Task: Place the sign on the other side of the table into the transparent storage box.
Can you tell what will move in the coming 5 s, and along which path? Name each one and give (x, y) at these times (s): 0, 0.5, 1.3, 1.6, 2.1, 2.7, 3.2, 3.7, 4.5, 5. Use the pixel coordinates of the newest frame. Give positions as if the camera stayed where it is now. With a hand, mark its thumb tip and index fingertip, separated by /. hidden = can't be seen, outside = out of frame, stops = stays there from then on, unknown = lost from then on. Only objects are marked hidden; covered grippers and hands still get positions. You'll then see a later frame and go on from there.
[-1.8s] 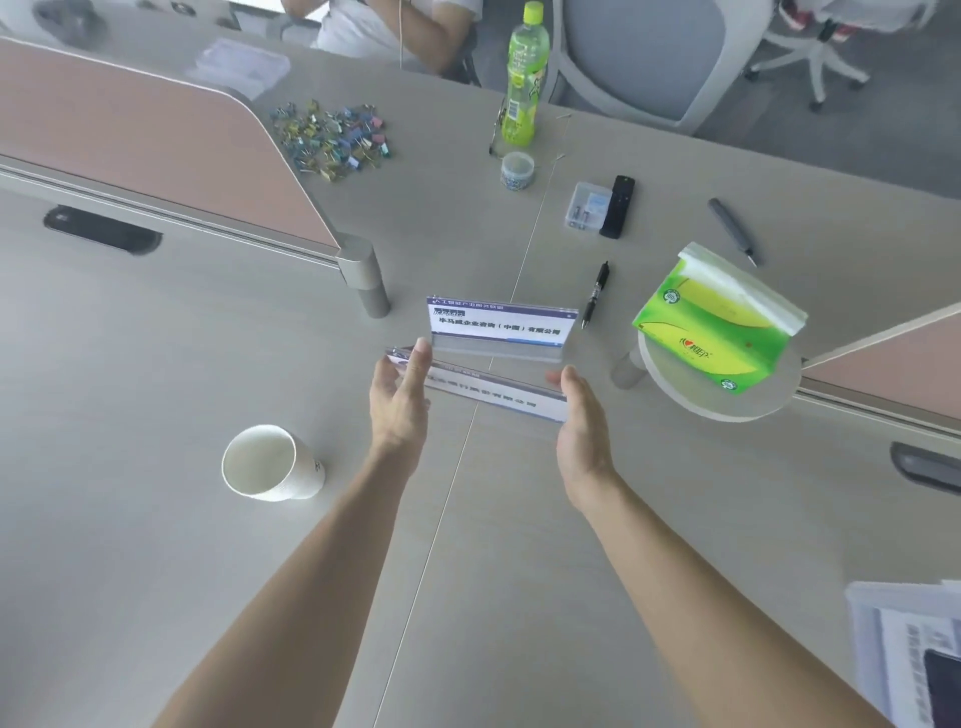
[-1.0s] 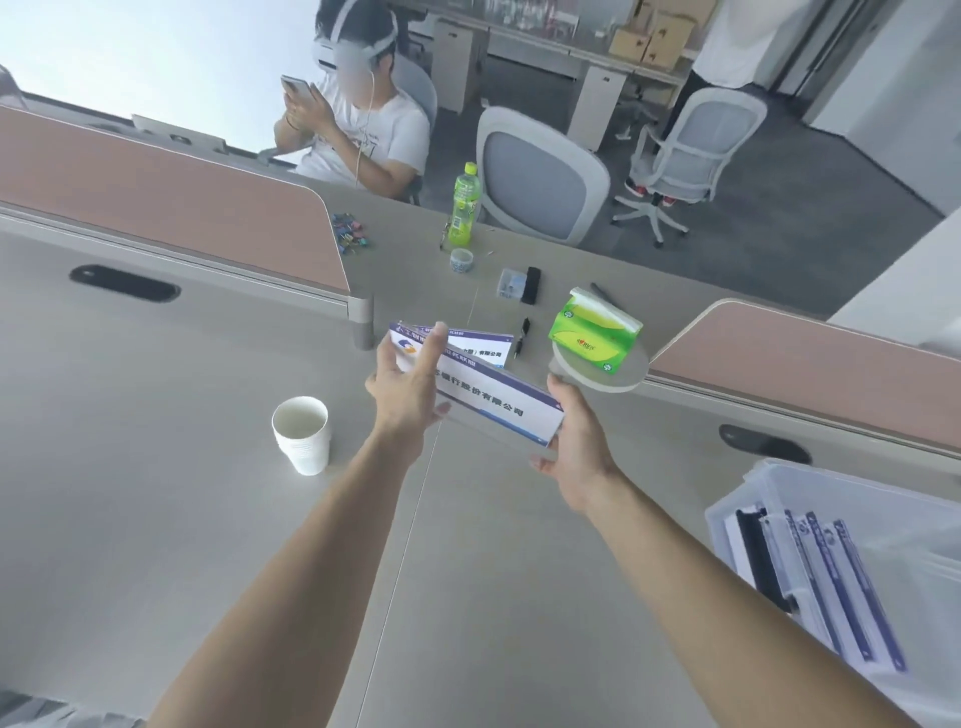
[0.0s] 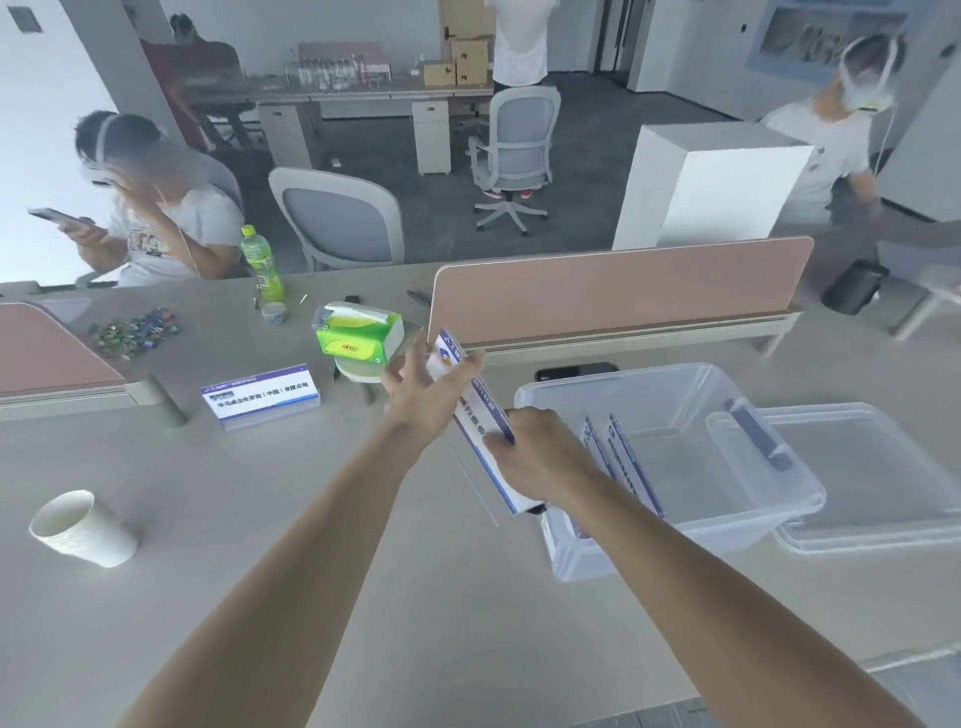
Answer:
acrylic name sign with round logo: (480, 425) (587, 413) (713, 419) (678, 445) (653, 466) (650, 469) (653, 468) (638, 455) stops
left hand: (482, 351)/(430, 329) (580, 358)/(584, 377) (657, 366)/(647, 390) (613, 404)/(611, 418) (584, 431)/(591, 428) (584, 432)/(591, 425) (586, 429)/(592, 426) (622, 399)/(621, 406) (354, 610)/(347, 669) (140, 652)/(159, 696)
right hand: (500, 432)/(519, 450) (589, 405)/(607, 420) (739, 410)/(756, 412) (698, 443)/(711, 442) (665, 461)/(672, 467) (662, 468)/(671, 475) (663, 468)/(676, 471) (696, 411)/(714, 429) (414, 544)/(414, 552) (317, 528)/(322, 542)

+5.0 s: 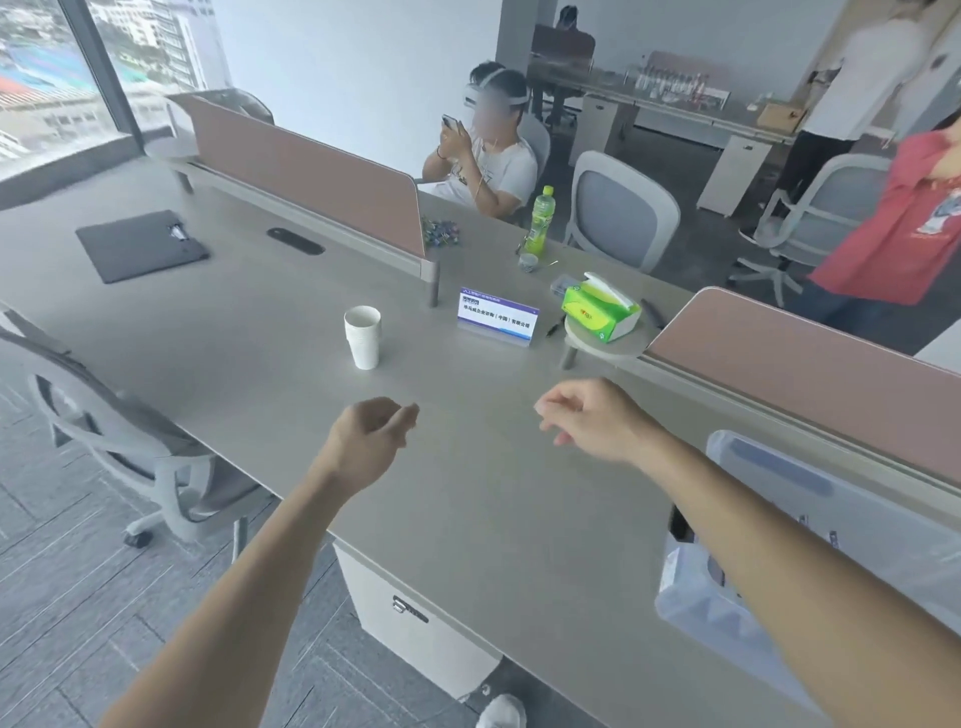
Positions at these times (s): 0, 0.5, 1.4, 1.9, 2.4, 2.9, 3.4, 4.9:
acrylic name sign with rectangular logo: (497, 317) (497, 317) (497, 317) (498, 313) (477, 284) (471, 281) (533, 303) outside
left hand: (411, 406)/(407, 438) (443, 331)/(445, 338) (463, 285)/(455, 303) (464, 286)/(468, 300) (450, 256)/(439, 274) (438, 235)/(439, 250) (512, 231)/(512, 248) (911, 618)/(940, 573)
right hand: (543, 406)/(539, 418) (563, 345)/(564, 353) (531, 308)/(531, 318) (532, 293)/(535, 299) (521, 247)/(505, 254) (503, 239)/(510, 251) (541, 276)/(541, 301) outside

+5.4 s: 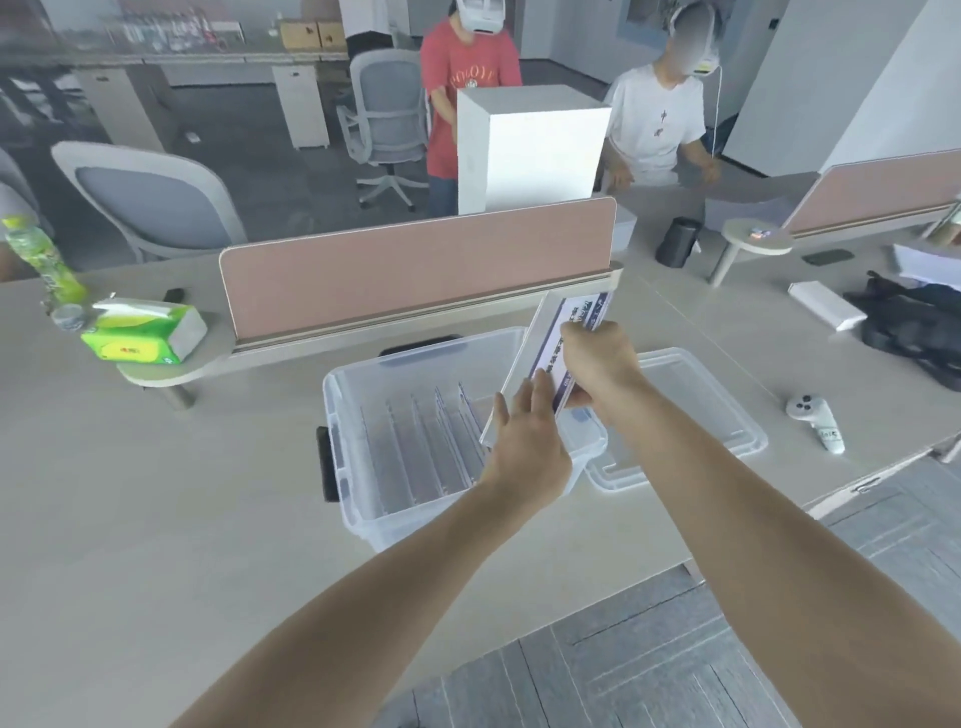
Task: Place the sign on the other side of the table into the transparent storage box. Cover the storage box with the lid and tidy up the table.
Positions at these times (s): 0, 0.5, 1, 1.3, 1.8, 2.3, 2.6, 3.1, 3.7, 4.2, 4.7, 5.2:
acrylic name sign with rectangular logo: (553, 357) (533, 345) (515, 330) (519, 340) (529, 402) (511, 431) (507, 431) (503, 430) (510, 427) stops
left hand: (540, 439)/(542, 370) (564, 362)/(515, 352) (548, 332)/(518, 323) (550, 339)/(496, 344) (468, 396)/(466, 394) (472, 423)/(461, 411) (486, 420)/(468, 407) (485, 420)/(476, 404) (485, 400)/(479, 397) (573, 341)/(560, 357) (680, 340)/(675, 356) (647, 335)/(641, 357)
right hand: (570, 335)/(557, 346) (535, 314)/(542, 318) (502, 257)/(506, 301) (497, 294)/(523, 317) (524, 371)/(523, 389) (502, 404)/(501, 415) (503, 408)/(500, 423) (497, 406)/(497, 421) (489, 371)/(487, 384) (602, 317)/(620, 328) (766, 328)/(759, 353) (752, 325)/(751, 348)

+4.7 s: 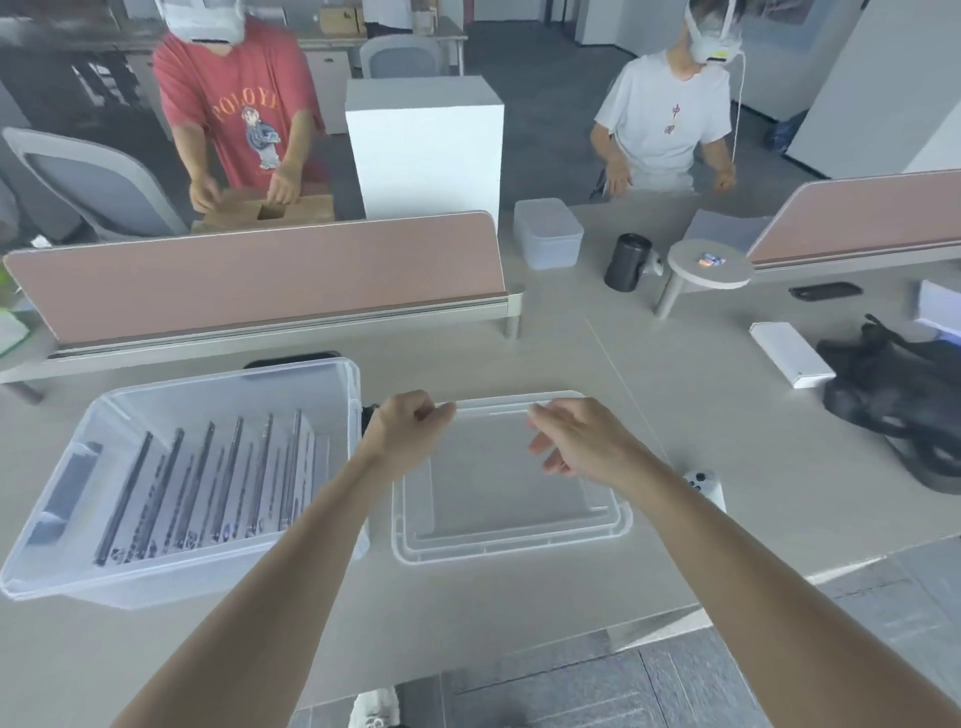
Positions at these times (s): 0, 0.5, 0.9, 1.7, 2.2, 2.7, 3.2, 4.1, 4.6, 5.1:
transparent storage box lid: (503, 477) (503, 477) (503, 477) (524, 463) (532, 389) (541, 437) (555, 523) (489, 498) (259, 532) (188, 482)
left hand: (447, 406)/(429, 427) (449, 388)/(442, 413) (443, 387)/(438, 413) (448, 379)/(412, 398) (431, 322)/(392, 344) (415, 386)/(395, 400) (425, 510)/(417, 518) (300, 656)/(289, 591) (43, 686)/(64, 708) outside
right hand: (534, 407)/(532, 436) (588, 388)/(591, 415) (590, 383)/(596, 397) (583, 365)/(604, 383) (604, 296)/(615, 316) (652, 357)/(658, 358) (701, 501)/(707, 510) (656, 489)/(656, 472) (452, 474)/(464, 459) (352, 436)/(368, 449)

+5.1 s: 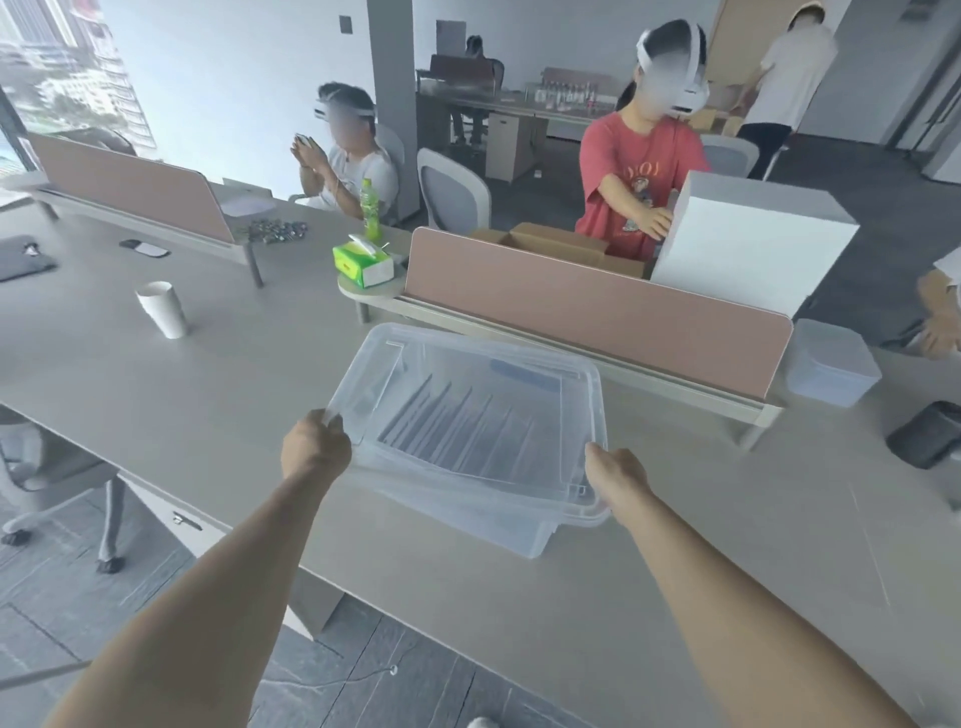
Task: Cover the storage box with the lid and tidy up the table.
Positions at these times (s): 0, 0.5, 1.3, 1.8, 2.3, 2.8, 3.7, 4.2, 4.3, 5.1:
transparent storage box lid: (468, 420) (472, 414) (487, 429) (484, 432) (486, 449) stops
left hand: (330, 422)/(335, 431) (353, 387)/(355, 393) (361, 403)/(360, 408) (409, 382)/(394, 366) (441, 372)/(434, 349) (404, 365)/(381, 385) (395, 367)/(378, 379) (395, 367)/(378, 378) (395, 367)/(378, 377) (459, 355)/(453, 336)
right hand: (595, 452)/(596, 470) (582, 432)/(591, 458) (578, 465)/(590, 476) (558, 427)/(578, 424) (523, 404)/(544, 387) (577, 429)/(631, 442) (583, 439)/(601, 457) (589, 458)/(613, 459) (588, 457)/(613, 459) (533, 386)/(557, 369)

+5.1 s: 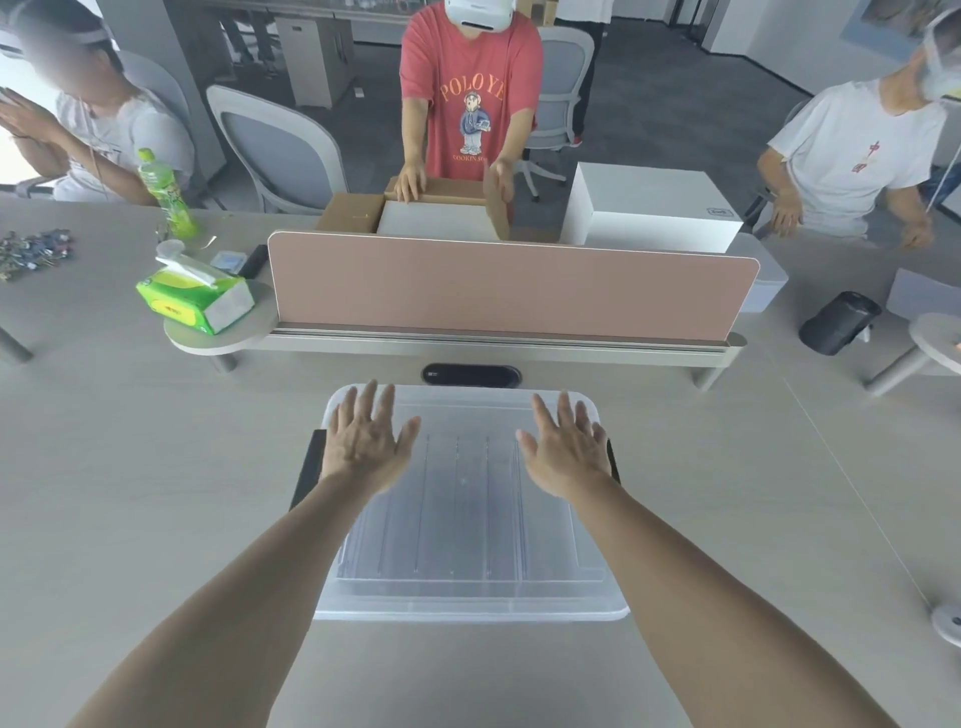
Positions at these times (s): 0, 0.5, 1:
left hand: (413, 416)/(388, 384) (440, 406)/(413, 367) (457, 470)/(440, 418)
right hand: (523, 427)/(538, 392) (514, 413)/(524, 378) (505, 485)/(514, 433)

